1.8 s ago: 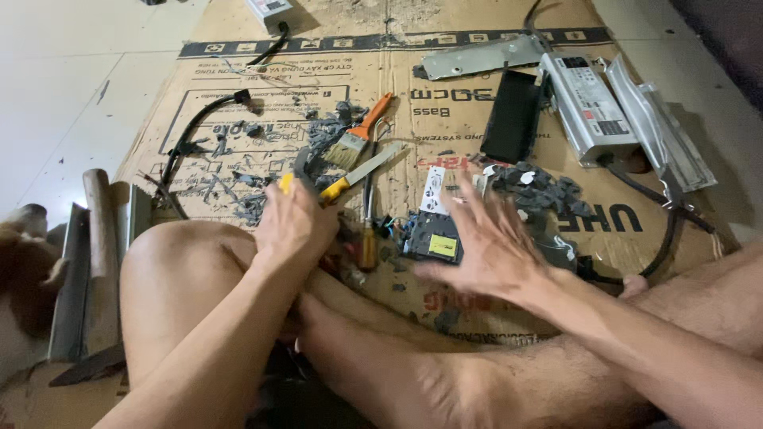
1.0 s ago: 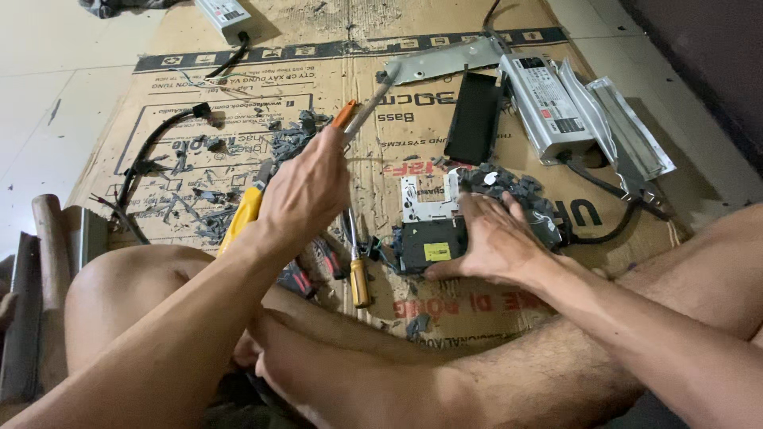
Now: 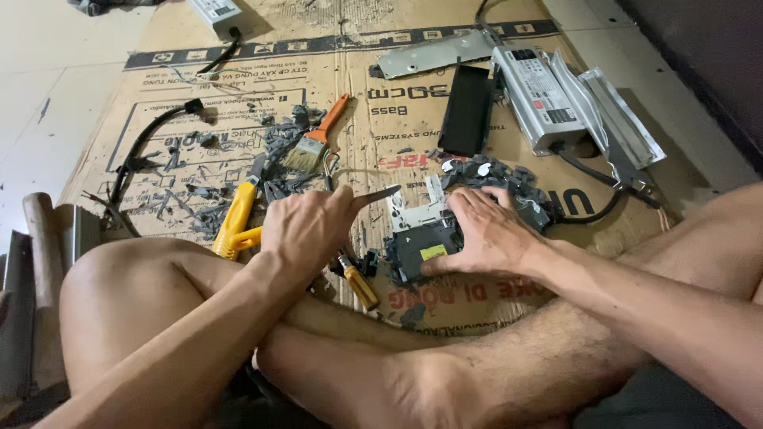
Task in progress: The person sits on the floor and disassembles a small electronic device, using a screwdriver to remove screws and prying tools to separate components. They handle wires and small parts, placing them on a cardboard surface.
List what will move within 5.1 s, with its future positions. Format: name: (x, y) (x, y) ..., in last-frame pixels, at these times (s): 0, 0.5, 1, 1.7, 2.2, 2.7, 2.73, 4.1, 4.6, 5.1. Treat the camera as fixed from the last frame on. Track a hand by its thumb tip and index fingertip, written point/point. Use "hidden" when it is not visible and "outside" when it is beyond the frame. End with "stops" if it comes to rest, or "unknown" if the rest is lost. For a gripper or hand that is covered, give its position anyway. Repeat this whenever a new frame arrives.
left hand: (340, 201)/(329, 213) (346, 213)/(330, 225) (364, 208)/(335, 229) (365, 191)/(326, 225) (357, 206)/(359, 195) (366, 210)/(357, 228) (366, 209)/(357, 226) (359, 214)/(349, 226) (360, 218)/(360, 229) (371, 222)/(360, 237)

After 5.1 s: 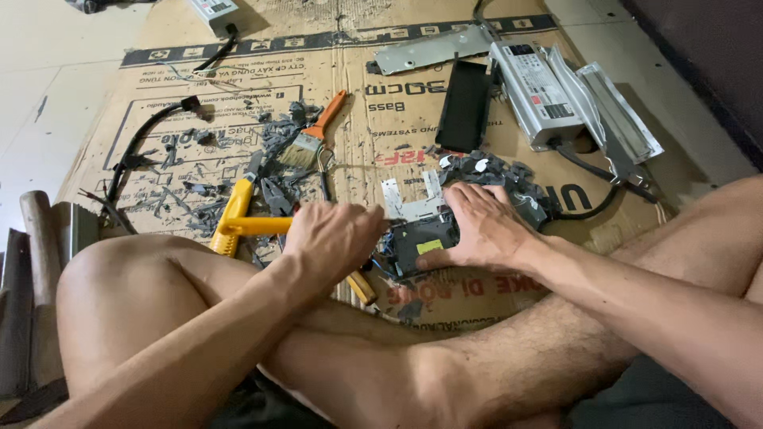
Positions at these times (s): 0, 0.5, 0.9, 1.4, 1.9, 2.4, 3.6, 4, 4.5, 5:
left hand: (365, 220)/(355, 234) (364, 213)/(355, 227) (363, 212)/(353, 225) (361, 222)/(351, 235) (363, 223)/(361, 235) (354, 219)/(355, 233) (359, 202)/(348, 211) (361, 202)/(354, 212) (363, 207)/(358, 220) (361, 209)/(355, 221)

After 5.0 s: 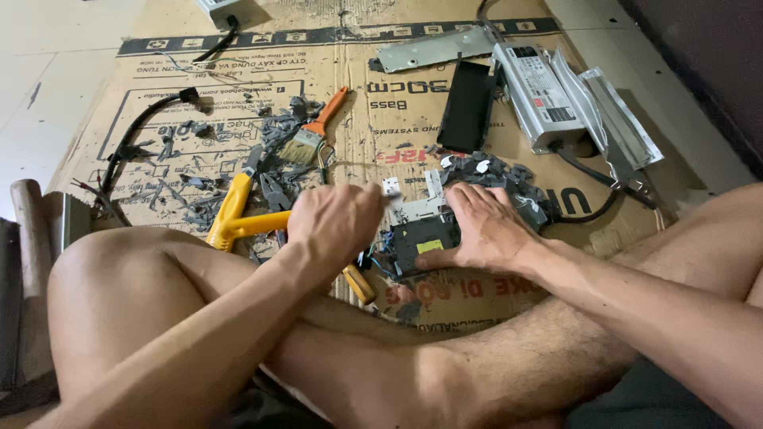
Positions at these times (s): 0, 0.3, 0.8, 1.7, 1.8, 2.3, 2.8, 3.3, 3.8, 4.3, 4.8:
orange-handled paintbrush: (315, 127) (315, 127) (315, 127) (315, 127) (317, 106) (313, 103) (347, 150) (340, 172) (439, 165) (414, 133) (378, 134)
dark potted circuit board with yellow label: (459, 232) (459, 231) (460, 233) (450, 223) (452, 221) (457, 214) (457, 218) (455, 215) stops
left hand: (365, 205)/(359, 217) (373, 206)/(359, 219) (369, 215)/(356, 225) (324, 144)/(309, 125) (318, 146)/(312, 129) (311, 155)/(300, 151) (351, 171)/(329, 161) (358, 185)/(337, 190) (456, 159)/(444, 163) (438, 118)/(431, 126) (395, 136)/(395, 131)
right hand: (416, 267)/(449, 212) (417, 268)/(449, 212) (417, 268)/(449, 212) (439, 244)/(454, 197) (433, 247)/(456, 194) (436, 240)/(463, 192) (427, 245)/(461, 197) (434, 241)/(460, 192) (433, 247)/(467, 199) (429, 242)/(460, 192) (438, 240)/(461, 192)

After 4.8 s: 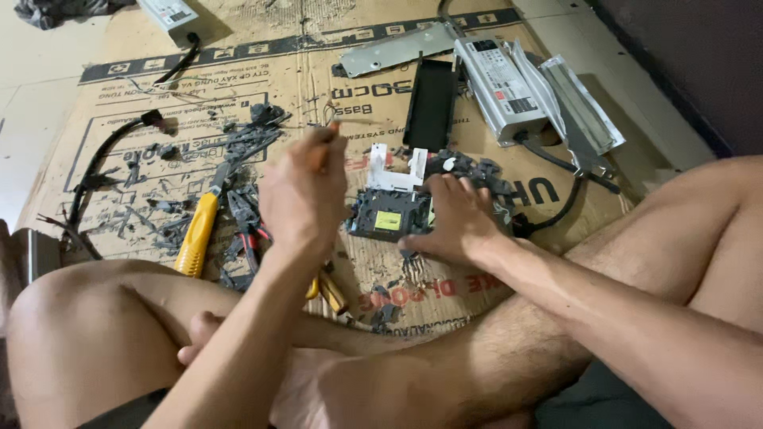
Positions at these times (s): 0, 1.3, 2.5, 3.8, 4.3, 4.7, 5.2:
yellow-handled knife: (316, 280) hidden (324, 216) (328, 217) (330, 217) (332, 221) (331, 226)
orange-handled paintbrush: (323, 148) (259, 191) (274, 183) stops
dark potted circuit board with yellow label: (424, 216) (437, 234) stops
left hand: (342, 148)/(343, 142) (260, 219)/(248, 224) (365, 196)/(343, 218) (359, 201)/(344, 215) (353, 209)/(348, 219) (359, 210)/(347, 225) (364, 211)/(347, 231)
right hand: (403, 244)/(424, 194) (410, 221)/(422, 201) (421, 208)/(424, 209) stops

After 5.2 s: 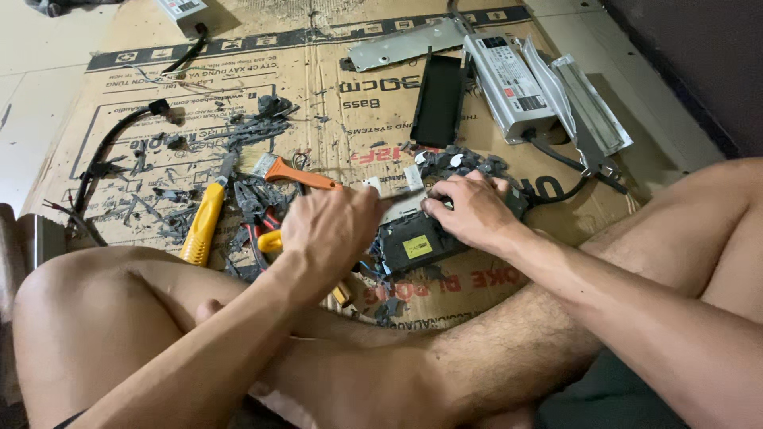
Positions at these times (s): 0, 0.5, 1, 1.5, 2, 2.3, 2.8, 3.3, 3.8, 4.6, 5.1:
yellow-handled knife: (340, 218) (329, 203) (338, 208) (305, 216) (290, 226) (291, 226) (289, 217) (301, 225) stops
dark potted circuit board with yellow label: (448, 228) (449, 228) (447, 229) (449, 229) (447, 228) (448, 228) (445, 229) (442, 225) (440, 224) (443, 219) (452, 208)
left hand: (373, 204)/(355, 224) (354, 193)/(347, 206) (360, 198)/(353, 211) (341, 207)/(324, 229) (326, 215)/(313, 230) (338, 212)/(316, 232) (333, 199)/(313, 221) (401, 269)/(373, 154) (391, 272)/(380, 151) (395, 256)/(393, 157) (395, 259)/(393, 244)
right hand: (426, 204)/(433, 207) (425, 204)/(432, 205) (426, 205)/(433, 204) (427, 203)/(433, 204) (426, 203)/(433, 206) (426, 203)/(433, 206) (413, 204)/(427, 174) (418, 288)/(416, 168) (409, 269)/(408, 156) (409, 257)/(424, 158) (435, 240)/(433, 226)

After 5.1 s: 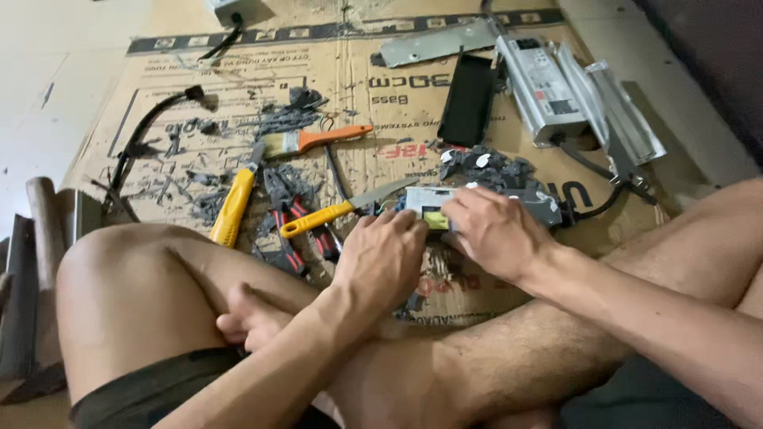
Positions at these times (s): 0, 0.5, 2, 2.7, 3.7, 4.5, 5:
U-shaped silver metal plate: (429, 200) (437, 178) (435, 195) (437, 198) (430, 202) (605, 142) hidden
left hand: (419, 254)/(417, 239) (407, 181)/(416, 184) (411, 203)/(408, 206) (395, 208)/(404, 197) (400, 194)/(401, 201) (405, 205)/(415, 217) (376, 226)/(360, 213)
right hand: (459, 239)/(457, 224) (455, 173)/(464, 183) (466, 157)/(460, 182) (458, 171)/(444, 179) (446, 199)/(442, 212) (618, 141)/(623, 123) (441, 215)/(459, 177)

